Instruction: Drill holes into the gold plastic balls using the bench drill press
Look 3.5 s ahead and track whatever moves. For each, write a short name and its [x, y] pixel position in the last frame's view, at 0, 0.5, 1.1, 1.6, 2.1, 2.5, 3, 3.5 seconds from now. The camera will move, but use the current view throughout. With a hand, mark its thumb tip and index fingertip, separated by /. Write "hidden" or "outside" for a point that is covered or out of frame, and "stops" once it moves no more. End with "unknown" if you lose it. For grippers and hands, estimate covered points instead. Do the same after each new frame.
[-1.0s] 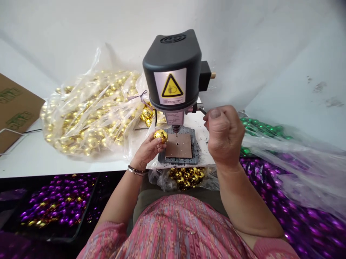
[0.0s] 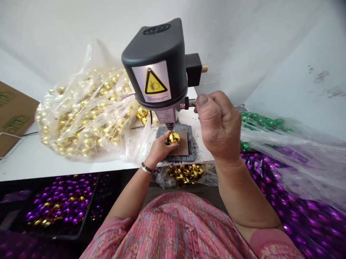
gold plastic ball: [174, 138] [175, 138] [175, 139] [175, 164] hidden hidden hidden hidden
gold plastic ball: hidden hidden hidden hidden [142, 114] [139, 121] [159, 138] [169, 139]
drill press lever with red knob: [196, 105] [196, 117] [195, 118] [193, 108] [193, 108] [195, 110] [194, 109] [197, 104]
left hand: [178, 144]/[175, 131] [178, 144]/[174, 132] [178, 144]/[175, 133] [176, 177]/[178, 156] [144, 119]/[145, 119] [140, 118]/[141, 118] [160, 140]/[161, 133] [172, 142]/[169, 133]
right hand: [201, 97]/[199, 116] [196, 129]/[193, 132] [197, 132]/[193, 130] [204, 91]/[199, 112] [202, 96]/[197, 113] [203, 103]/[196, 116] [204, 96]/[197, 114] [201, 85]/[201, 109]

